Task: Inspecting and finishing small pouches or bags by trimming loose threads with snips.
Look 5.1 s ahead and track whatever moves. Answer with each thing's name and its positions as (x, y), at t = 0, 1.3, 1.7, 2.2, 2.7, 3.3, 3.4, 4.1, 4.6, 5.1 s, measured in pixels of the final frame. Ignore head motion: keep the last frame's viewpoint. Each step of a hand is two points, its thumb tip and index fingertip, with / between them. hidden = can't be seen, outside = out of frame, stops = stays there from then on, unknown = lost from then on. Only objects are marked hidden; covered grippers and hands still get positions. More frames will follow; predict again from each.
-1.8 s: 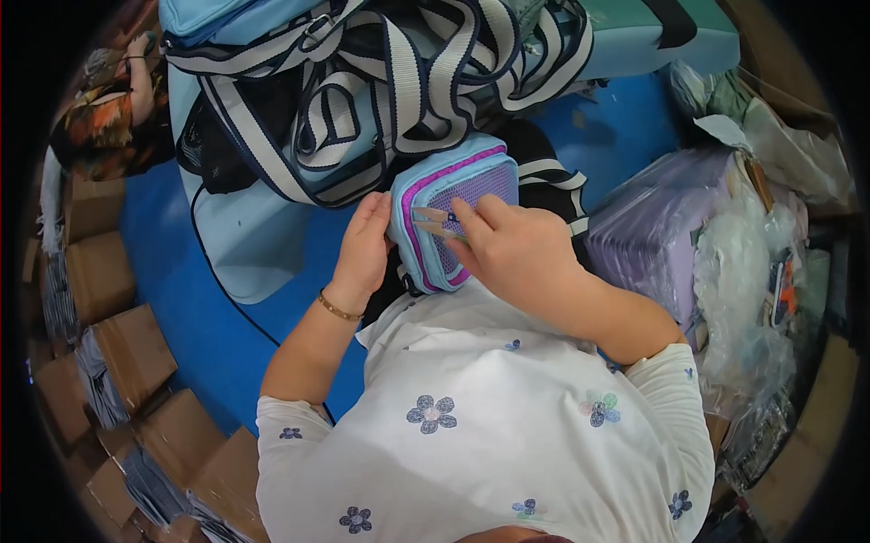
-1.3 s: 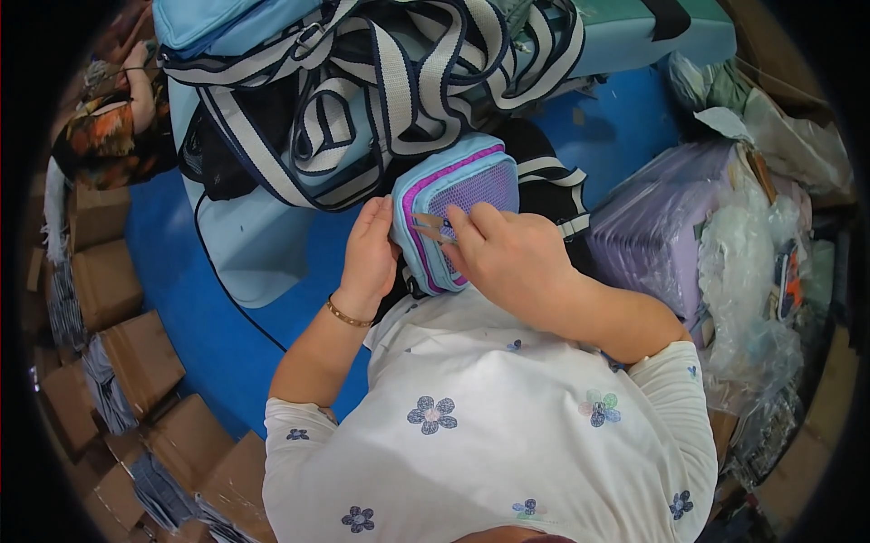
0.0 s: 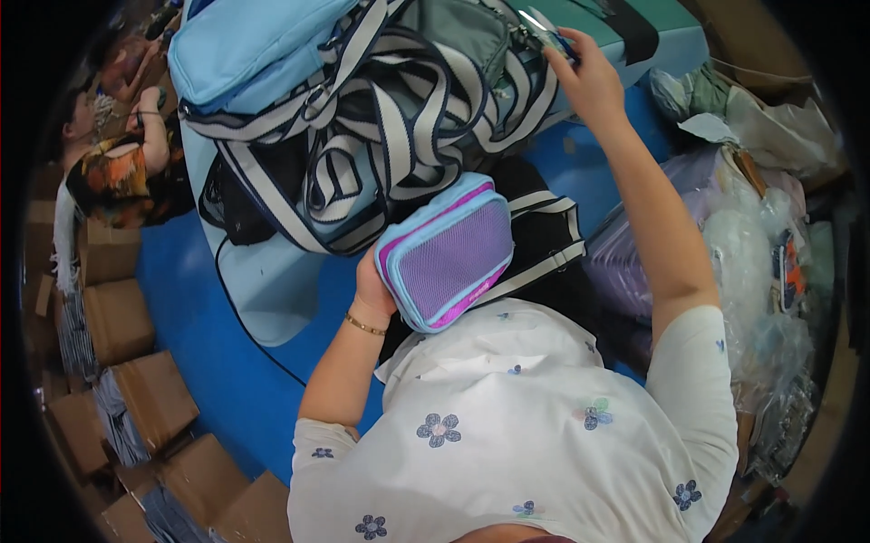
light blue pouch with purple mesh pocket: (444, 252) (454, 243) (482, 231) (544, 220) (572, 239) (570, 232) (556, 221) (536, 256) (544, 238) (597, 240)
blue and yellow thread snips: (551, 37) (557, 16) stops
left hand: (384, 231)/(411, 229) (340, 231)/(406, 210) (388, 208)/(441, 195) (455, 212)/(483, 208) outside outside outside (483, 226)/(491, 193) (481, 221)/(484, 189) (552, 271)/(557, 240)
right hand: (548, 50)/(562, 30) (550, 24)/(563, 7) (544, 273)/(533, 278) (593, 243)/(584, 218) (616, 221)/(601, 213) (615, 215)/(601, 207) (602, 202)/(587, 198) (572, 315)/(574, 294) (593, 238)/(589, 231) (635, 210)/(616, 201)

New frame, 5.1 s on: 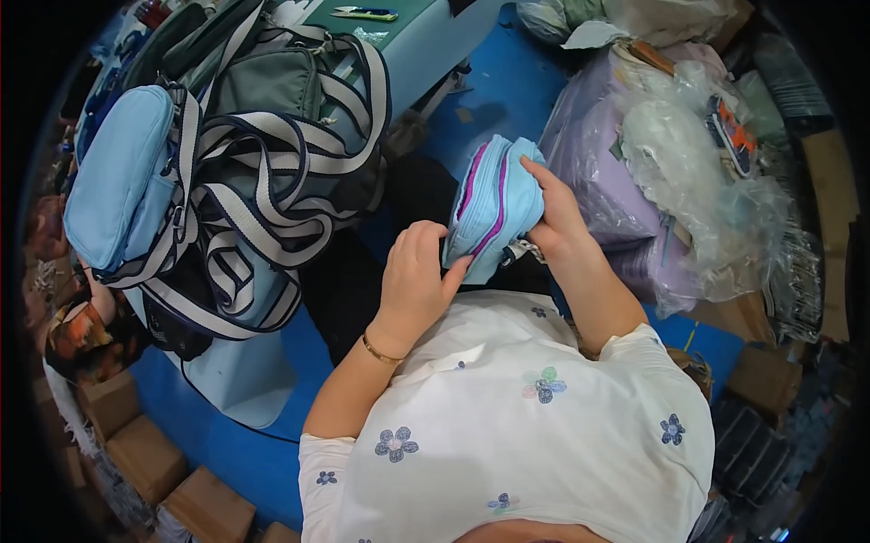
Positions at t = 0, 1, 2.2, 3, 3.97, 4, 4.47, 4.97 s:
light blue pouch with purple mesh pocket: (493, 206) (438, 197) (455, 188) (456, 200) (400, 241) (399, 242) (388, 246) (395, 238)
left hand: (460, 258)/(446, 230) (428, 250)/(421, 233) (454, 264)/(431, 257) (422, 282)/(408, 271) (385, 287)/(375, 286) (383, 286)/(371, 286) (375, 289)/(361, 290) (380, 287)/(362, 285)
right hand: (523, 156)/(502, 155) (458, 242)/(463, 233) (440, 273)/(458, 263) (553, 122)/(544, 133) (449, 235)/(444, 227) (451, 234)/(445, 224) (710, 463)/(708, 461) (786, 480)/(759, 509)

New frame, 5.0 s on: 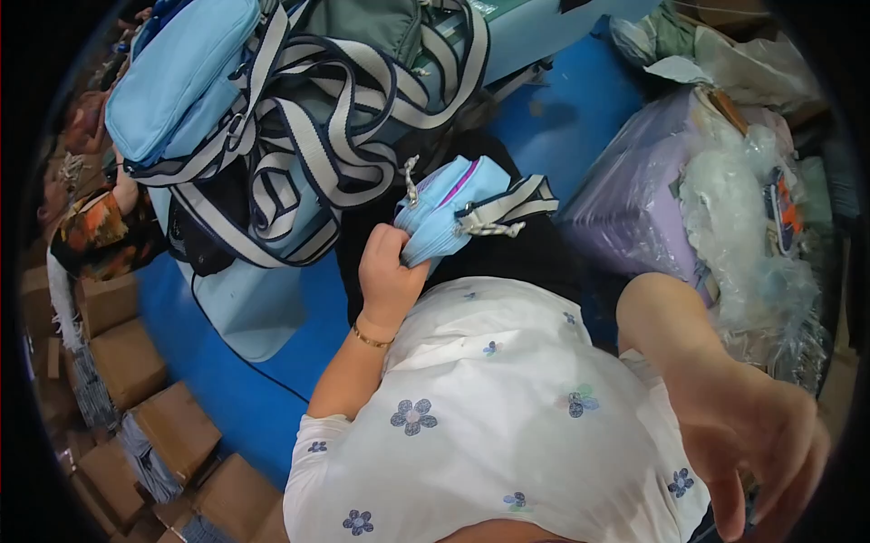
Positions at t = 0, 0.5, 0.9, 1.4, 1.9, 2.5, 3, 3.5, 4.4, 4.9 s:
light blue pouch with purple mesh pocket: (449, 208) (444, 220) (449, 231) (450, 230) (452, 233) (448, 239) (451, 244) stops
left hand: (420, 252)/(405, 245) (427, 281)/(424, 245) (461, 288)/(478, 286) (446, 282)/(454, 271) (454, 291)/(460, 283) (455, 305)/(461, 303) (460, 311)/(464, 311) (460, 324)/(471, 312) (483, 282)/(480, 279) (477, 272)/(472, 268)
right hand: (767, 521)/outside (494, 253)/(477, 227) (502, 270)/(486, 256) (507, 264)/(499, 250) (505, 267)/(499, 259) (495, 271)/(493, 265) (510, 283)/(513, 261) (506, 281)/(507, 272) (483, 106)/(483, 89) outside

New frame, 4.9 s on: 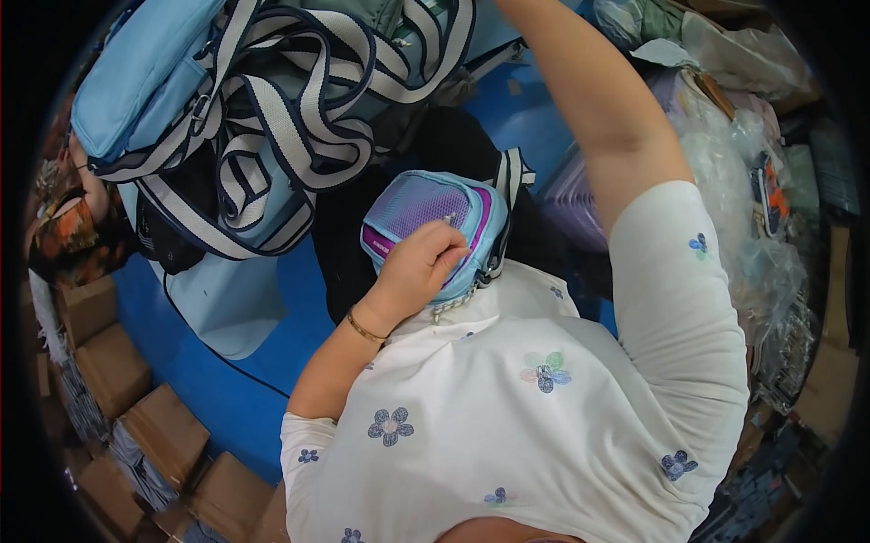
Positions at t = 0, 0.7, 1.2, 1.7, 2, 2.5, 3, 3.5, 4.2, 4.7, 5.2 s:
light blue pouch with purple mesh pocket: (435, 228) (430, 228) (428, 231) (427, 232) (436, 234) (428, 223) (443, 196) (428, 233) (430, 220) (415, 213) (432, 201)
blue and yellow thread snips: hidden (498, 257) (482, 268) (491, 249) (499, 207) (500, 209) (510, 159) (469, 128) (501, 182) (517, 157) (496, 157)
left hand: (459, 254)/(454, 251) (470, 249)/(463, 246) (475, 251)/(466, 248) (468, 246)/(462, 246) (421, 232)/(427, 235) (454, 309)/(454, 268) (409, 231)/(426, 193) (407, 245)/(407, 223) (428, 260)/(421, 242) (363, 250)/(373, 233) (415, 217)/(425, 193)
right hand: outside (531, 274)/(523, 240) (527, 283)/(518, 254) (537, 265)/(534, 237) (503, 226)/(510, 207) (492, 225)/(499, 212) (493, 181)/(513, 170) (448, 154)/(473, 146) (478, 198)/(497, 195) (489, 174)/(492, 170) (475, 179)/(469, 167)

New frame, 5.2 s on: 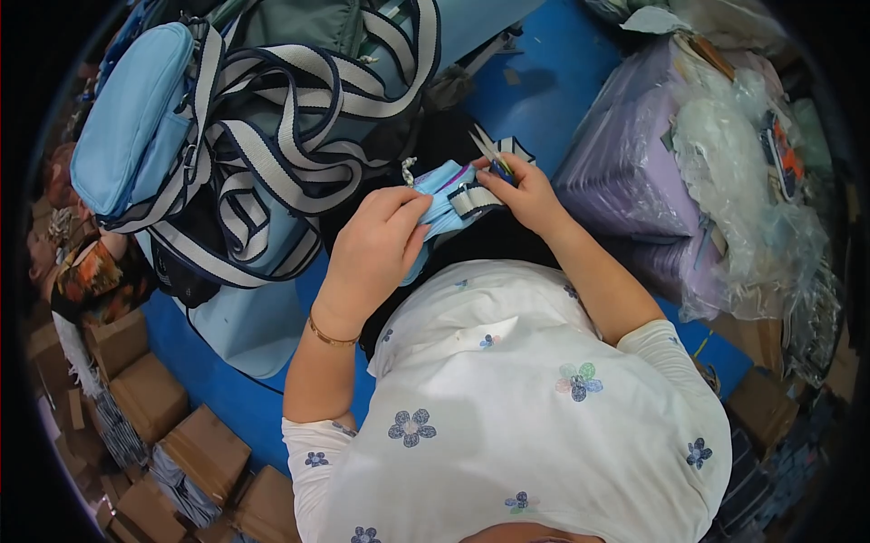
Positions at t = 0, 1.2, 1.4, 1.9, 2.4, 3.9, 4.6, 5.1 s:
light blue pouch with purple mesh pocket: (438, 206) (451, 203) (433, 203) (445, 204) (426, 221) (425, 219) (466, 206) (472, 208)
blue and yellow thread snips: (493, 157) (481, 160) (492, 153) (487, 141) (465, 151) (495, 175) (521, 160) (529, 159)
left hand: (420, 225)/(426, 201) (444, 184)/(445, 155) (436, 168)/(433, 144) (423, 162)/(427, 135) (408, 169)/(417, 161) (403, 191)/(402, 176) (468, 186)/(461, 173) (474, 184)/(465, 174)
right hand: (480, 179)/(474, 166) (466, 189)/(466, 176) (464, 182)/(471, 164) (477, 171)/(482, 142) (471, 185)/(458, 167) (477, 202)/(481, 186) (502, 183)/(513, 170) (509, 183)/(520, 176)

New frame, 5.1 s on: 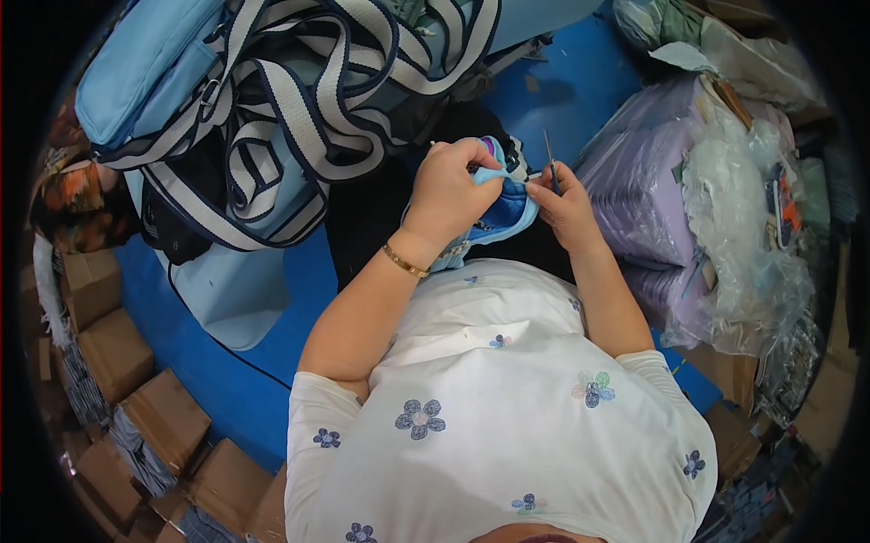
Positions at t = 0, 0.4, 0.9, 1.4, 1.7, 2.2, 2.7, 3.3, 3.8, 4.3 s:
light blue pouch with purple mesh pocket: (489, 204) (489, 200) (458, 201) (439, 193) (424, 187) (405, 198) (409, 187) (438, 200) (454, 208) (424, 214)
blue and yellow thread snips: (552, 166) (555, 177) (545, 194) (515, 177) (493, 180) (454, 204) (479, 191) (502, 212) (470, 270) (459, 274)
left hand: (499, 179)/(491, 169) (498, 202)/(494, 177) (428, 271)/(416, 247) (421, 271)/(415, 267) (411, 264)/(406, 257) (408, 292)/(404, 282) (382, 210)/(394, 221) (417, 111)/(407, 118) (448, 180)/(442, 144) (405, 242)/(403, 178)
right hand: (529, 185)/(539, 181) (530, 196)/(541, 189) (511, 212)/(525, 199) (494, 192)/(500, 185) (475, 199)/(480, 193) (433, 243)/(446, 216) (446, 222)/(462, 200) (463, 250)/(496, 220) (456, 301)/(470, 265) (451, 288)/(454, 261)

